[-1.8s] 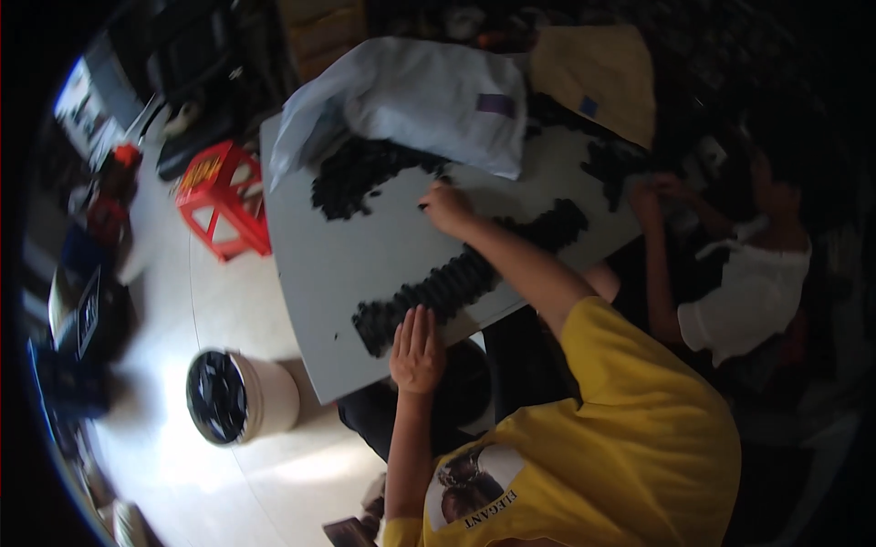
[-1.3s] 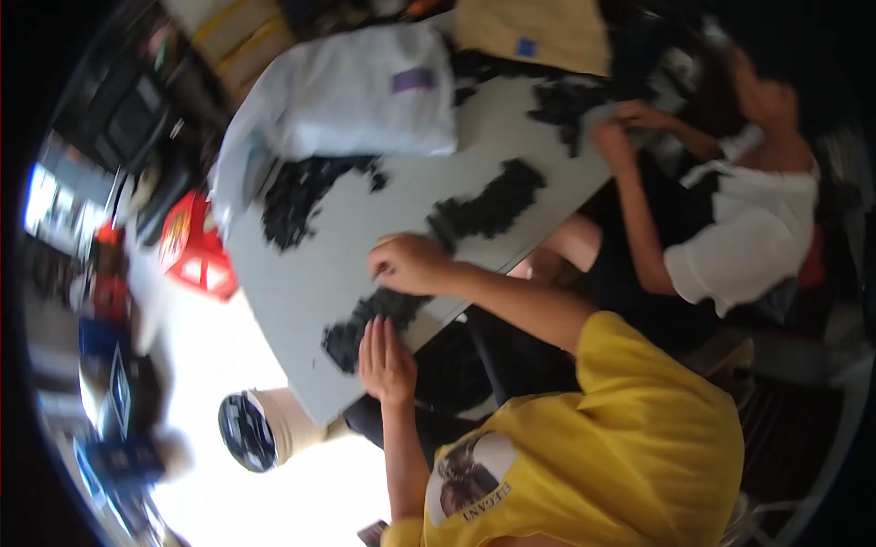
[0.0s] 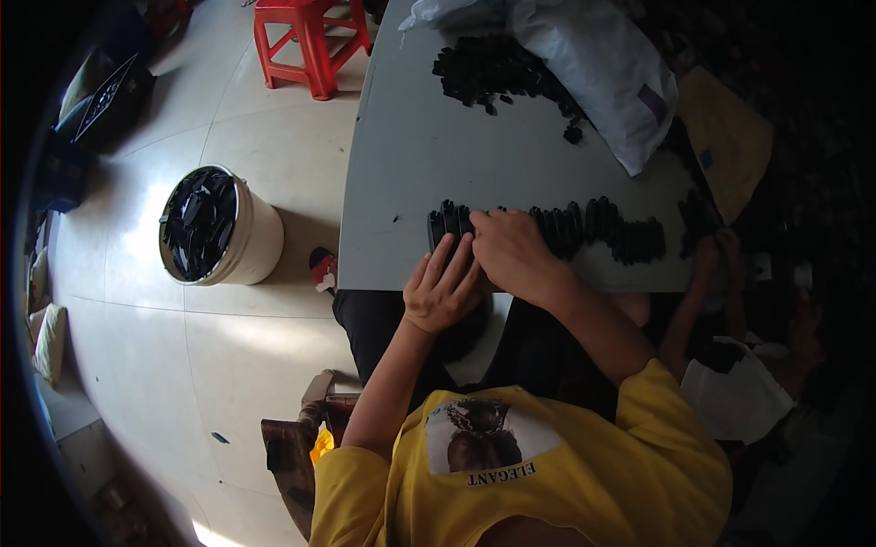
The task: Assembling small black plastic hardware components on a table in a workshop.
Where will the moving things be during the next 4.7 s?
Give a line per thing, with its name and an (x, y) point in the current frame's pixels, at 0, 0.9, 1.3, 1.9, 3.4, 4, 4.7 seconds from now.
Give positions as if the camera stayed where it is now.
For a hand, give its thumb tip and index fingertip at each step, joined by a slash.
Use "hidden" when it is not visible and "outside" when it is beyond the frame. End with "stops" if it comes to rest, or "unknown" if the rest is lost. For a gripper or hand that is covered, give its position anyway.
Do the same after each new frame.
right hand: (480, 242)/(485, 243) (493, 174)/(485, 168) (474, 211)/(473, 207) (481, 219)/(471, 210) (459, 201)/(456, 193) (474, 176)/(465, 174) (481, 158)/(479, 154)

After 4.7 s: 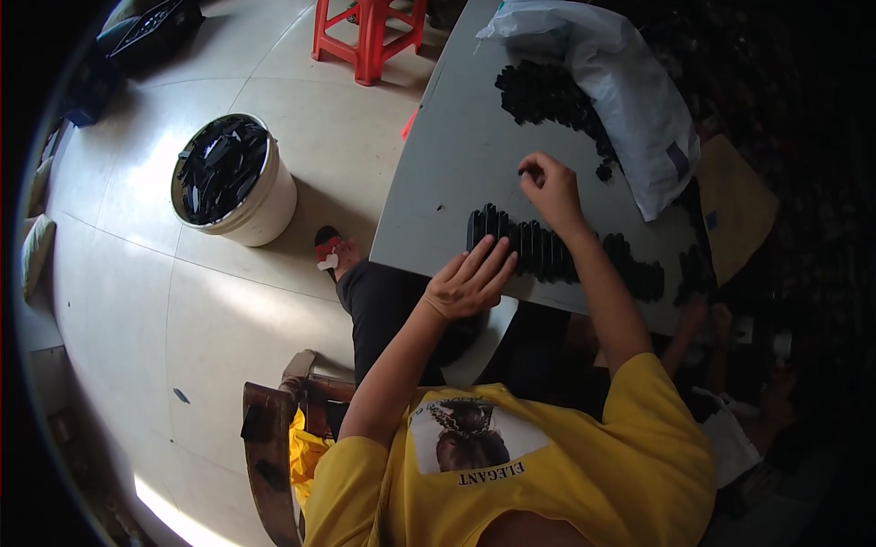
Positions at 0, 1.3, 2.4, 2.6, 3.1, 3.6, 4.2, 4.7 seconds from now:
white plastic rod: hidden hidden hidden hidden (581, 385) (592, 303) (591, 243) (589, 242)
left hand: (491, 277)/(511, 251) (488, 272)/(508, 249) (565, 266)/(595, 247) (558, 270)/(589, 247) (558, 273)/(583, 242) (556, 285)/(579, 257) (562, 286)/(579, 262) (560, 285)/(575, 263)
right hand: (520, 174)/(519, 170) (561, 299)/(553, 290) (517, 415)/(512, 412) (500, 424)/(497, 423) (569, 399)/(570, 388) (583, 353)/(585, 327) (594, 306)/(604, 270) (590, 307)/(602, 271)

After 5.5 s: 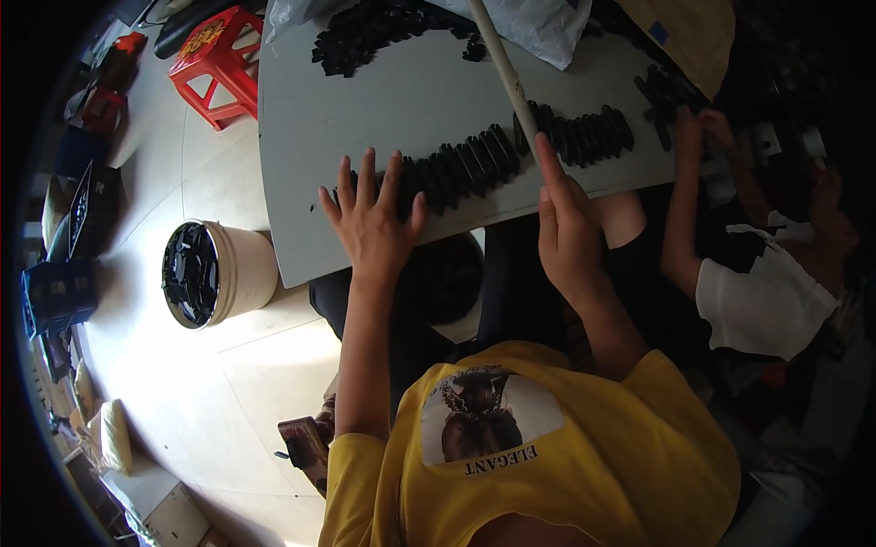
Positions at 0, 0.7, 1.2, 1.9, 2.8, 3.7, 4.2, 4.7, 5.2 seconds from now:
white plastic rod: (513, 85) (467, 140) (452, 142) (446, 141) (420, 165) (409, 153) (398, 169) (397, 145) (387, 131)
left hand: (417, 195)/(398, 156) (418, 196)/(405, 156) (419, 195)/(405, 158) (419, 194)/(405, 158) (421, 195)/(389, 163) (399, 212)/(380, 178) (392, 216)/(377, 191) (397, 224)/(386, 199) (400, 227)/(392, 202)
right hand: (540, 194)/(537, 142) (516, 210)/(501, 160) (505, 218)/(488, 171) (498, 222)/(479, 171) (482, 229)/(462, 177) (461, 225)/(440, 179) (454, 241)/(432, 194) (455, 233)/(440, 181) (447, 223)/(429, 168)

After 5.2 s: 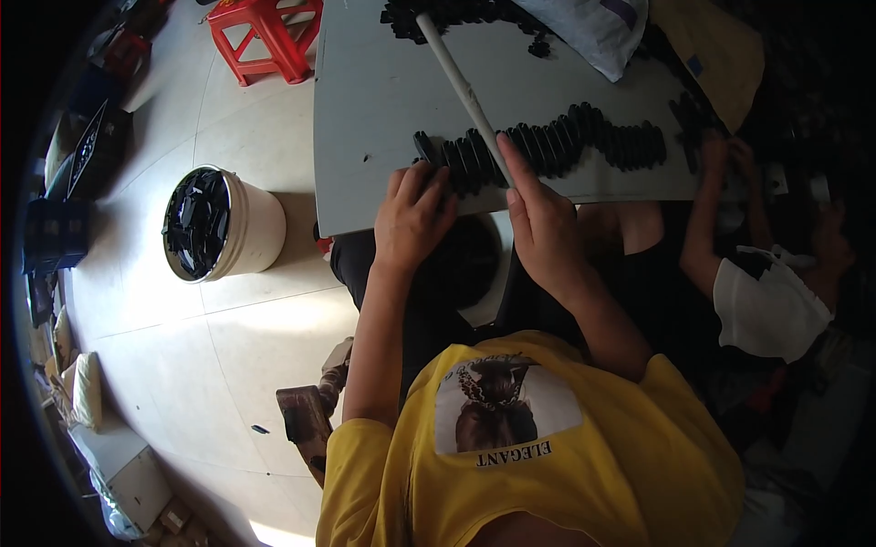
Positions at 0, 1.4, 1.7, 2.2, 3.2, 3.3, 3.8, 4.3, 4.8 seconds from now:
white plastic rod: (468, 96) (431, 138) (425, 150) (574, 132) (585, 250) (566, 261) (547, 262) (545, 264) (553, 263)
long row of black plastic casings: (486, 156) (486, 156) (486, 156) (486, 156) (559, 145) (556, 131) (521, 178) hidden hidden
left hand: (448, 196)/(447, 169) (444, 194)/(439, 185) (441, 190)/(436, 190) (448, 185)/(438, 152) (548, 192)/(569, 145) (570, 164)/(591, 124) (531, 210)/(552, 158) (536, 266)/(560, 216) (641, 164)/(653, 144)
right hand: (507, 194)/(504, 138) (484, 204)/(469, 158) (490, 217)/(465, 176) (589, 223)/(596, 180) (573, 295)/(569, 297) (553, 311)/(550, 312) (541, 314)/(541, 314) stops

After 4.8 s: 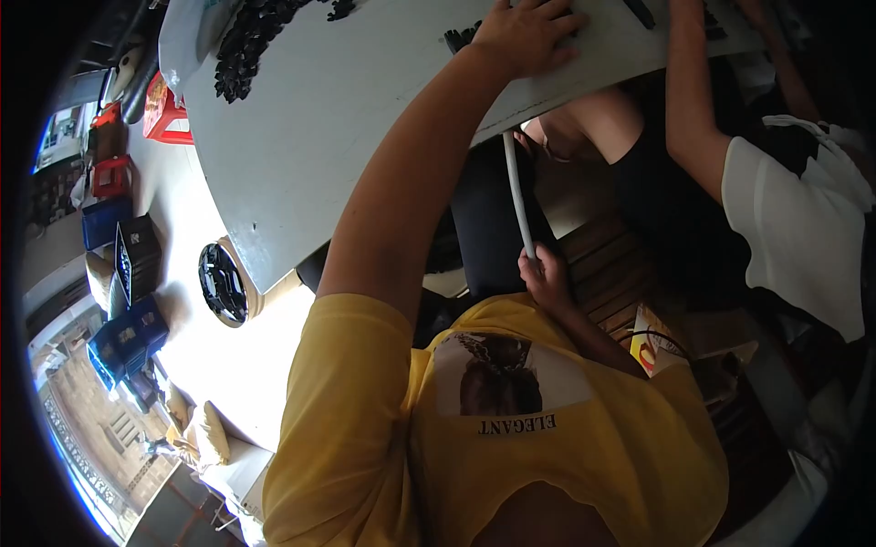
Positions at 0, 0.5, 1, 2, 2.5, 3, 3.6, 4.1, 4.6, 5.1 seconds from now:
white plastic rod: (519, 202) (522, 204) (507, 201) (345, 38) (338, 61) (321, 57) (361, 85) (321, 108) (323, 88) (447, 103)
short row of black plastic casings: (506, 34) (362, 139) (363, 136) (370, 126) stops
left hand: (563, 46)/(571, 11) (415, 136)/(421, 95) (384, 165)/(360, 112) (397, 156)/(381, 115) (385, 171)/(369, 138) (375, 171)/(358, 145) (370, 169)/(355, 147) (363, 179)/(347, 157) (364, 179)/(350, 157) (338, 205)/(327, 186)
right hand: (516, 260)/(520, 263) (521, 261)/(524, 265) (527, 268)/(522, 254) (435, 117)/(387, 72) (431, 138)/(382, 94) (415, 141)/(365, 94) (420, 150)/(403, 103) (419, 171)/(365, 131) (417, 162)/(367, 123) (494, 182)/(480, 129)

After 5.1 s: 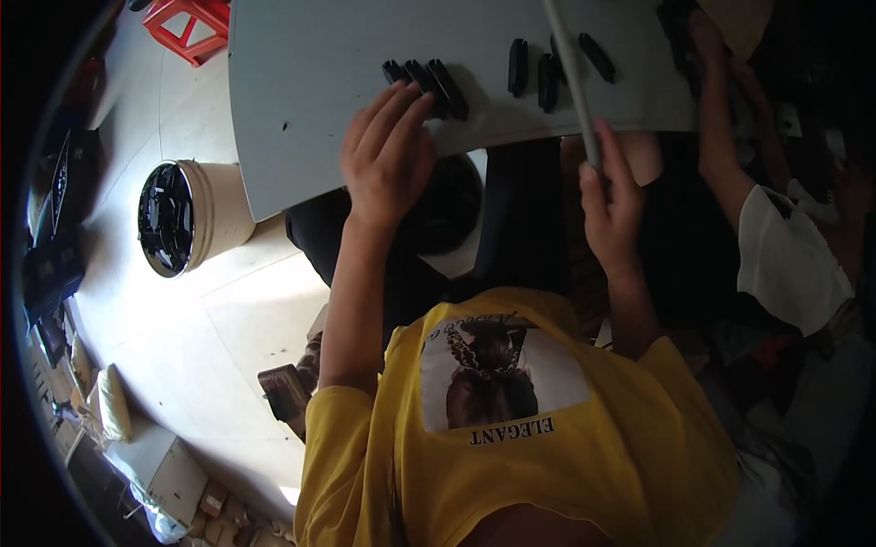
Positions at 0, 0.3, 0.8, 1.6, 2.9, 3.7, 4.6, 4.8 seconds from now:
white plastic rod: (576, 89) (557, 242) (534, 307) (520, 276) hidden hidden hidden hidden
left hand: (417, 132)/(426, 105) (431, 220)/(430, 213) (444, 248)/(442, 234) (417, 233)/(420, 217) (477, 130)/(488, 92) stops
right hand: (586, 169)/(599, 122) (563, 285)/(569, 286) (552, 328)/(562, 328) (553, 305)/(559, 306) (504, 35)/(503, 33) outside (480, 65)/(476, 60) (476, 66)/(472, 61)

